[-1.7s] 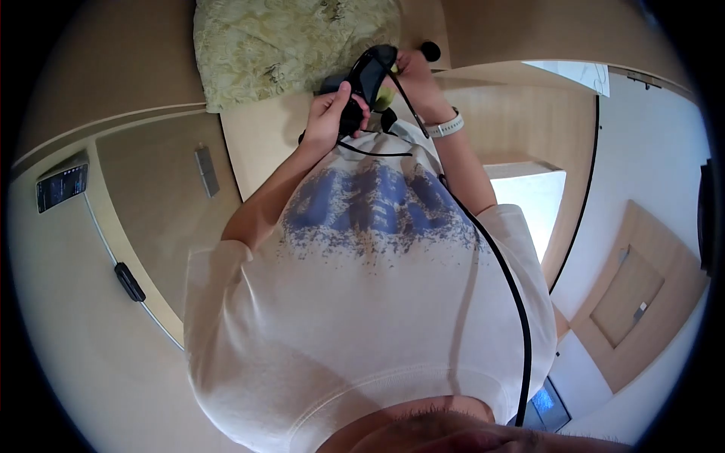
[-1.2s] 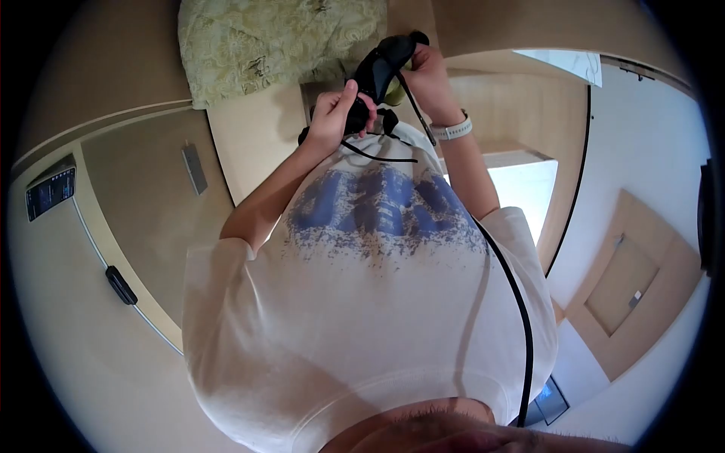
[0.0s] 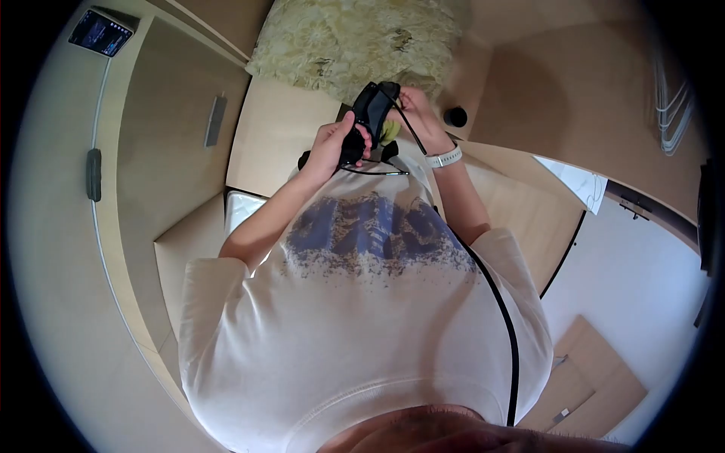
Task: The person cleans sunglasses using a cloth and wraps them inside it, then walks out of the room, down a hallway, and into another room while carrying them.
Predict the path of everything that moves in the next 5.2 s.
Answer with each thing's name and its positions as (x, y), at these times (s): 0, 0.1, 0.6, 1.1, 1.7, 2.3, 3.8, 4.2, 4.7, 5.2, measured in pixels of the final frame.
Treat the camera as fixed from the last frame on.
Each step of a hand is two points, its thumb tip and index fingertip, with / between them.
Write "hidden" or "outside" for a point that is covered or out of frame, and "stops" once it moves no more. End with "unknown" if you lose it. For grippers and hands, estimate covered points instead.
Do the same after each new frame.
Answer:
black sunglasses: (361, 121) (359, 121) (360, 122) (363, 120) (353, 111) (429, 155) (601, 211) (610, 216) (640, 184) (630, 138)
dark gray cleaning cloth: (387, 92) (386, 89) (367, 93) (369, 96) (354, 88) (458, 145) (602, 215) (612, 215) (641, 179) hidden
small yellow-green item: (390, 130) (387, 128) (382, 127) (379, 129) (370, 119) (441, 172) (595, 220) (622, 202) (639, 188) (629, 145)
wooden door with black handle: hidden hidden hidden hidden hidden hidden (634, 143) (634, 143) (663, 151) (674, 175)
left hand: (348, 111)/(363, 139) (347, 111)/(363, 138) (351, 111)/(365, 137) (353, 111)/(364, 135) (343, 103)/(356, 127) (429, 143)/(419, 168) (609, 206)/(601, 214) (650, 169)/(650, 166) (658, 160)/(661, 146) (652, 157)/(655, 156)
right hand: (381, 114)/(374, 101) (376, 112)/(372, 100) (378, 104)/(373, 96) (376, 115)/(374, 98) (364, 104)/(361, 91) (445, 152)/(448, 146) (601, 214)/(604, 212) (613, 219)/(612, 215) (641, 186)/(641, 182) (629, 144)/(629, 139)

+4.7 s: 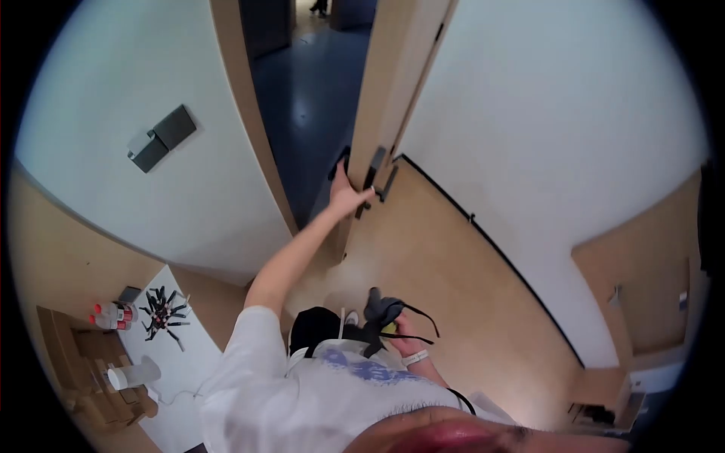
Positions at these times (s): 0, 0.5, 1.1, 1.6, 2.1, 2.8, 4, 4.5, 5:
black sunglasses: (383, 319) (334, 230) (360, 117) (350, 44) (335, 16) (329, 40) (227, 50) (220, 37) (240, 25)
dark gray cleaning cloth: (379, 304) hidden hidden (343, 43) (335, 9) (319, 39) (224, 49) (227, 34) (247, 22)
small yellow-green item: (390, 328) (344, 242) hidden hidden (343, 14) (336, 42) (234, 48) (226, 36) (242, 25)
wooden door with black handle: (383, 125) (458, 92) (409, 34) (422, 10) stops
left hand: (373, 190)/(346, 158) (374, 193)/(382, 174) (406, 88)/(410, 94) (346, 41)/(352, 50) (331, 15)/(337, 21) (326, 33)/(334, 37) (220, 48)/(230, 49) (211, 41)/(216, 46) (182, 64)/(180, 68)
right hand: (391, 314)/(386, 307) (339, 244)/(334, 235) (366, 101)/(364, 101) (353, 46)/(348, 44) (338, 10)/(336, 10) (331, 38)/(328, 38) (227, 48)/(226, 50) (225, 36)/(224, 35) (244, 24)/(246, 23)

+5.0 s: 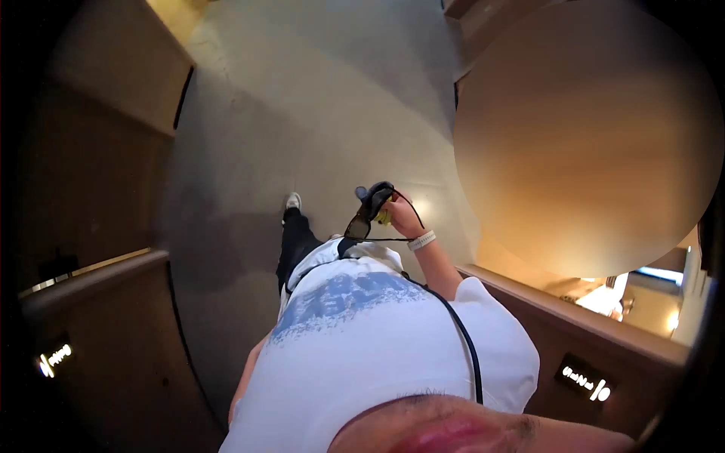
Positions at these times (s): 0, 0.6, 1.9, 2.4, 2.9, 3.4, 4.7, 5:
black sunglasses: (367, 213) (385, 198) (495, 253) (567, 245) (573, 283) (586, 320) (612, 338) (615, 335)
dark gray cleaning cloth: (375, 193) (392, 185) (502, 257) (569, 255) (574, 288) (586, 324) (612, 341) (616, 338)
small yellow-green item: (384, 216) (396, 207) (490, 261) (565, 250) (571, 290) (585, 322) (610, 344) (615, 339)
wooden door with black handle: (651, 229) (651, 229) (651, 229) (651, 229) (651, 229) (627, 251) (654, 322) (654, 322)
left hand: (284, 331)/(285, 334) (308, 226)/(308, 226) (436, 184)/(434, 183) (547, 192)/(543, 193) (576, 209)/(569, 210) (596, 251)/(589, 254) (614, 336)/(612, 336) (616, 334)/(614, 334)
right hand: (379, 205)/(376, 200) (399, 193)/(398, 185) (499, 262)/(503, 261) (568, 253)/(570, 252) (572, 291)/(573, 292) (585, 325)/(586, 327) (611, 341)/(612, 341) (615, 337)/(616, 337)

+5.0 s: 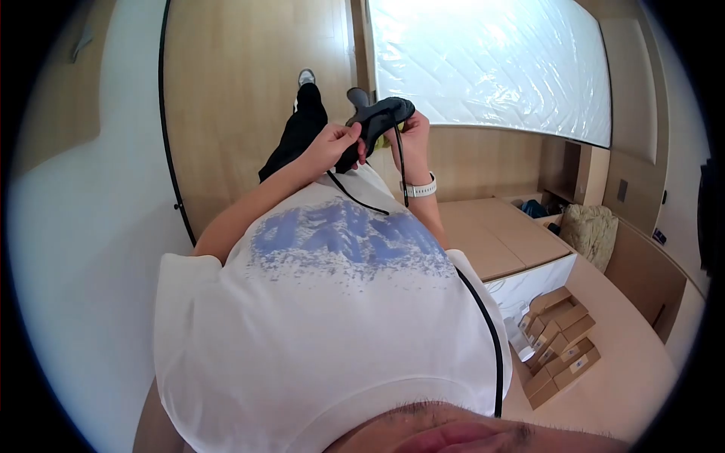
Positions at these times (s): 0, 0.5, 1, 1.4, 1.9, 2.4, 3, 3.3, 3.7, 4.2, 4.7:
black sunglasses: (362, 140) (343, 118) (284, 109) (276, 77) (283, 69) (297, 70) (307, 65) (307, 65) (324, 67) (368, 76) (464, 162)
dark gray cleaning cloth: (383, 109) (366, 88) (301, 69) (281, 35) (296, 24) (306, 24) (312, 31) (312, 27) (352, 33) (408, 74) (491, 163)
small yellow-green item: (385, 138) (368, 124) (315, 108) (304, 66) (311, 65) (321, 36) (327, 36) (330, 37) (363, 45) (404, 91) (487, 176)
left hand: (360, 124)/(358, 153) (338, 102)/(345, 133) (262, 97)/(286, 123) (253, 69)/(285, 89) (260, 59)/(288, 81) (278, 59)/(303, 82) (288, 54)/(311, 77) (295, 50)/(313, 75) (314, 50)/(320, 79) (370, 56)/(362, 85) (475, 148)/(454, 168)
right hand: (379, 120)/(380, 110) (366, 110)/(360, 103) (308, 90)/(299, 80) (292, 55)/(283, 48) (293, 44)/(287, 39) (309, 41)/(299, 35) (315, 50)/(309, 44) (317, 43)/(310, 32) (352, 50)/(346, 38) (394, 87)/(395, 78) (479, 169)/(482, 164)

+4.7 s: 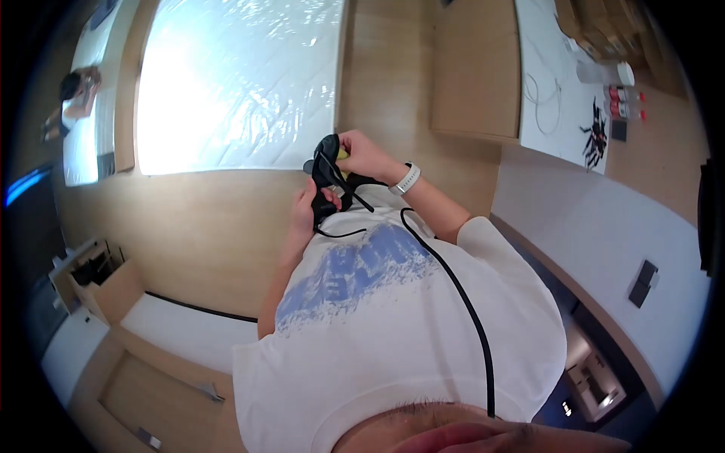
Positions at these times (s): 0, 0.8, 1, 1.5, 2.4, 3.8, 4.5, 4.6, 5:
black sunglasses: (321, 188) (417, 132) (418, 83) outside outside hidden hidden hidden hidden
dark gray cleaning cloth: (327, 148) (442, 119) (437, 65) outside outside hidden hidden hidden hidden
small yellow-green item: (342, 154) (445, 134) (442, 82) hidden hidden hidden hidden hidden hidden
left hand: (308, 176)/(326, 198) (417, 110)/(415, 140) (416, 68)/(415, 96) outside outside unknown
right hand: (332, 166)/(328, 160) (433, 130)/(432, 122) (432, 80)/(431, 73) outside outside unknown

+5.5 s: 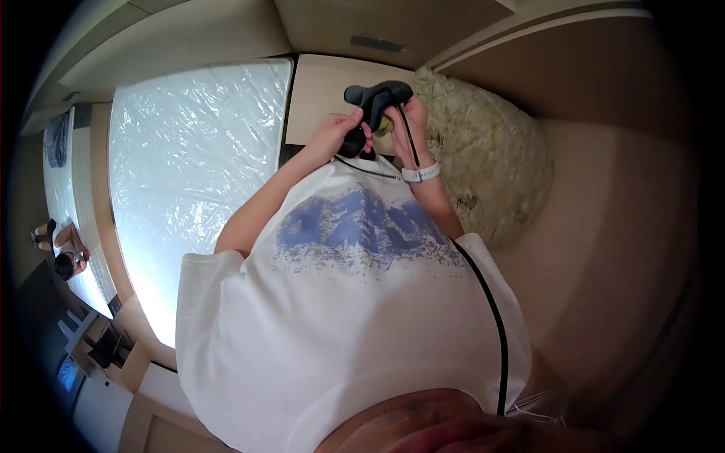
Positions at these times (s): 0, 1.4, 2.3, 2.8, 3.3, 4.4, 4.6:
black sunglasses: (365, 122) (350, 123) (362, 120) (357, 119) (353, 127) (347, 131) (347, 130)
dark gray cleaning cloth: (382, 94) (367, 97) (386, 88) (371, 90) (363, 103) stops
small yellow-green item: (384, 125) (370, 125) (387, 114) (375, 118) (370, 127) (368, 129) hidden
left hand: (359, 105)/(366, 131) (344, 108)/(349, 134) (355, 106)/(358, 136) (353, 105)/(358, 135) (348, 114)/(356, 142) (340, 120)/(349, 145) (341, 116)/(351, 143)
right hand: (384, 102)/(385, 93) (364, 107)/(365, 105) (382, 104)/(383, 95) (370, 103)/(371, 95) (362, 117)/(359, 107) stops

